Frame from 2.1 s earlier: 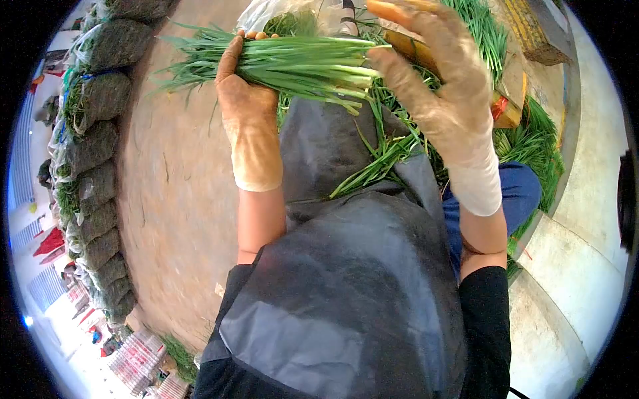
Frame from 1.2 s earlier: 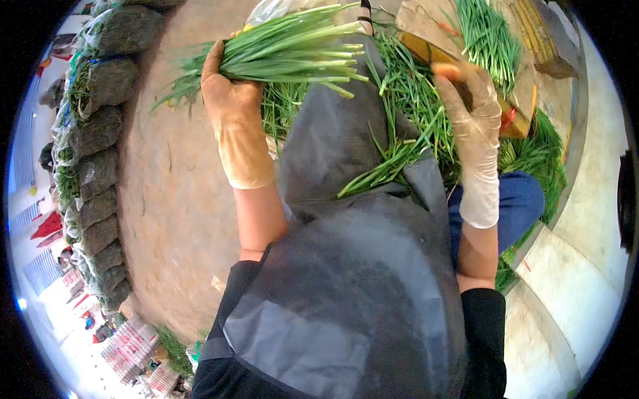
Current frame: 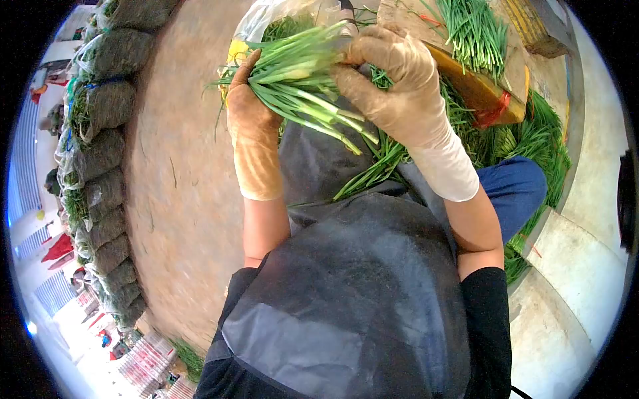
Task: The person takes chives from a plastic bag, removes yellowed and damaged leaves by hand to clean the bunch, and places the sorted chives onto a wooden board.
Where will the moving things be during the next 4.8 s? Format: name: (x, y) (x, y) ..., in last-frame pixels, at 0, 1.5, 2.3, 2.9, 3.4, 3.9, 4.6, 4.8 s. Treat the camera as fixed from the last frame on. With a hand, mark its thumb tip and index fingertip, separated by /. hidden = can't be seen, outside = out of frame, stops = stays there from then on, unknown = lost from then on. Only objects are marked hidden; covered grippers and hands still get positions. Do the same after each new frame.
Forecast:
bunch of green chives: (292, 80) (273, 83) (241, 94) (251, 95) (266, 90) (270, 87) (283, 88) (296, 86)
left hand: (251, 58)/(269, 47) (218, 70)/(238, 49) (182, 86)/(196, 55) (188, 78)/(202, 45) (205, 71)/(221, 44) (207, 68)/(227, 39) (240, 59)/(253, 40) (252, 58)/(267, 42)
right hand: (342, 69)/(348, 60) (359, 81)/(368, 47) (440, 84)/(434, 67) (419, 101)/(407, 80) (349, 91)/(344, 90) (370, 94)/(371, 67) (355, 94)/(366, 90) (444, 65)/(437, 69)

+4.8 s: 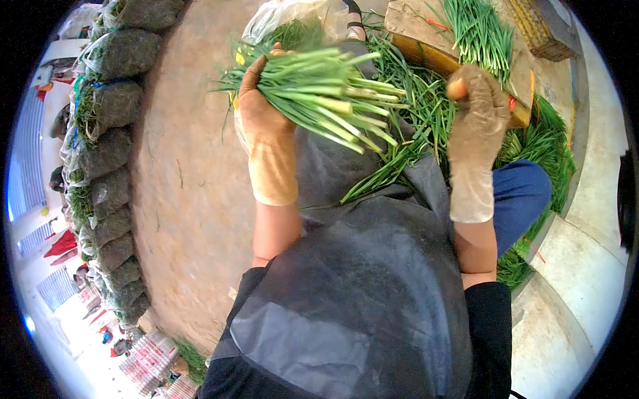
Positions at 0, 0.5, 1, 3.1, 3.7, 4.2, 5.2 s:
bunch of green chives: (305, 90) (304, 92) (305, 92) (337, 41) outside outside (345, 118)
left hand: (261, 61)/(277, 45) (272, 63)/(289, 47) (271, 63)/(285, 46) (389, 61)/(407, 50) (442, 0)/outside outside (352, 229)/(365, 214)
right hand: (451, 71)/(444, 75) (357, 88)/(370, 68) (360, 100)/(370, 71) (407, 75)/(409, 51) (400, 9)/outside (422, 15)/outside (403, 151)/(419, 101)

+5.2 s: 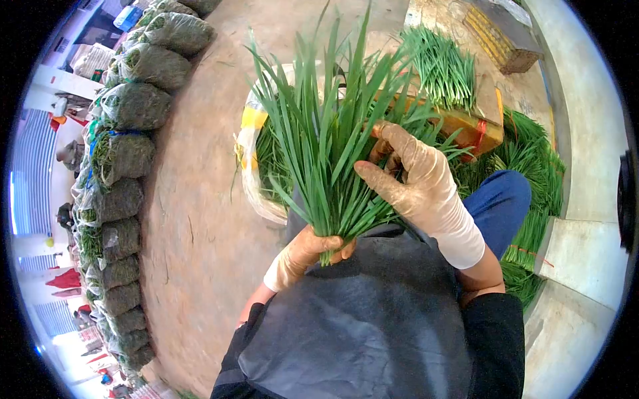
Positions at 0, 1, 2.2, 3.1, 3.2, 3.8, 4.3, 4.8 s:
bunch of green chives: (327, 160) (338, 168) (339, 165) (325, 151) (317, 148) (332, 148) (333, 152) (336, 159)
single chive leaf: hidden hidden hidden (355, 223) (378, 239) hidden hidden hidden
left hand: (340, 240)/(354, 236) (334, 217)/(340, 214) (348, 221)/(356, 221) (330, 169)/(342, 177) (326, 167)/(335, 172) (349, 204)/(357, 185) (355, 199)/(361, 186) (358, 204)/(366, 189)
right hand: (366, 172)/(372, 135) (469, 141)/(453, 128) (352, 208)/(350, 187) (380, 231)/(385, 222) (404, 239)/(410, 231) (368, 172)/(373, 161) (395, 165)/(400, 152) (392, 163)/(389, 145)

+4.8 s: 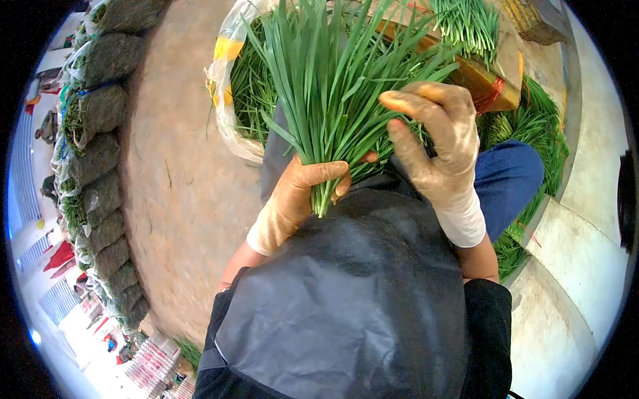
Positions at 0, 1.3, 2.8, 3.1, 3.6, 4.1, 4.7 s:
bunch of green chives: (321, 102) (319, 81) (347, 151) (342, 141) (339, 139) (339, 133) (344, 147)
left hand: (348, 167)/(360, 143) (352, 173)/(347, 148) (309, 219)/(320, 201) (315, 218)/(329, 193) (308, 223)/(321, 207) (324, 228)/(334, 208) (319, 232)/(332, 211)
right hand: (401, 117)/(402, 94) (359, 146)/(365, 138) (380, 84)/(386, 66) (422, 50)/(407, 56) (434, 152)/(435, 109) (379, 161)/(374, 124) (413, 106)/(422, 79)

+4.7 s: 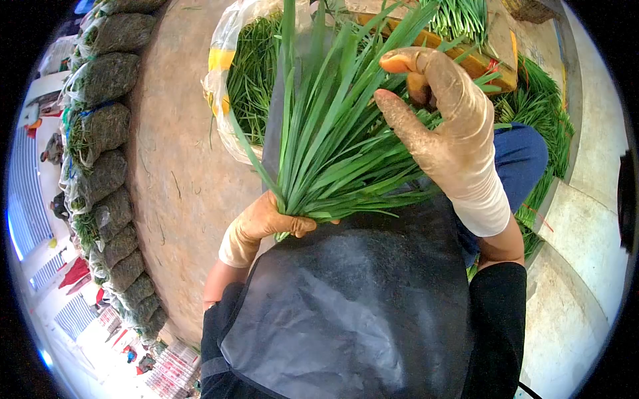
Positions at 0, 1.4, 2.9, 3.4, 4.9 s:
bunch of green chives: (334, 145) (334, 144) (333, 125) (330, 137) (291, 87)
left hand: (315, 231)/(328, 209) (320, 226)/(331, 203) (337, 221)/(340, 185) (331, 221)/(343, 188) (334, 134)/(339, 114)
right hand: (389, 95)/(394, 66) (378, 148)/(390, 118) (341, 179)/(349, 156) (393, 90)/(380, 79) (310, 145)/(335, 100)

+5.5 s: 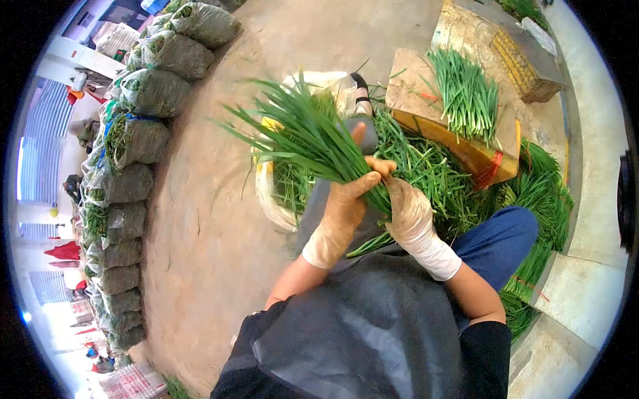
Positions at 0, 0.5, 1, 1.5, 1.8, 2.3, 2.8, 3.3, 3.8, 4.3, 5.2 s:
bunch of green chives: (319, 143) (341, 133) (365, 137) (417, 122) (412, 126) (388, 135) (379, 148) (379, 174) (376, 173) (361, 174) (354, 188)
left hand: (381, 180)/(360, 131) (405, 181)/(400, 173) (401, 175)/(400, 177) (392, 161)/(382, 135) (377, 172)/(372, 149) (357, 165)/(343, 132) (347, 175)/(339, 148) (337, 176)/(340, 161) (337, 167)/(344, 158) (321, 170)/(332, 155) (317, 170)/(324, 153)
right hand: (390, 203)/(387, 170) (413, 199)/(421, 173) (444, 171)/(450, 145) (463, 180)/(487, 145) (428, 148)/(444, 146) (446, 203)/(450, 184) (445, 201)/(455, 180) (422, 230)/(439, 214) (515, 238)/(510, 224) (398, 217)/(423, 209) (414, 210)/(421, 202)

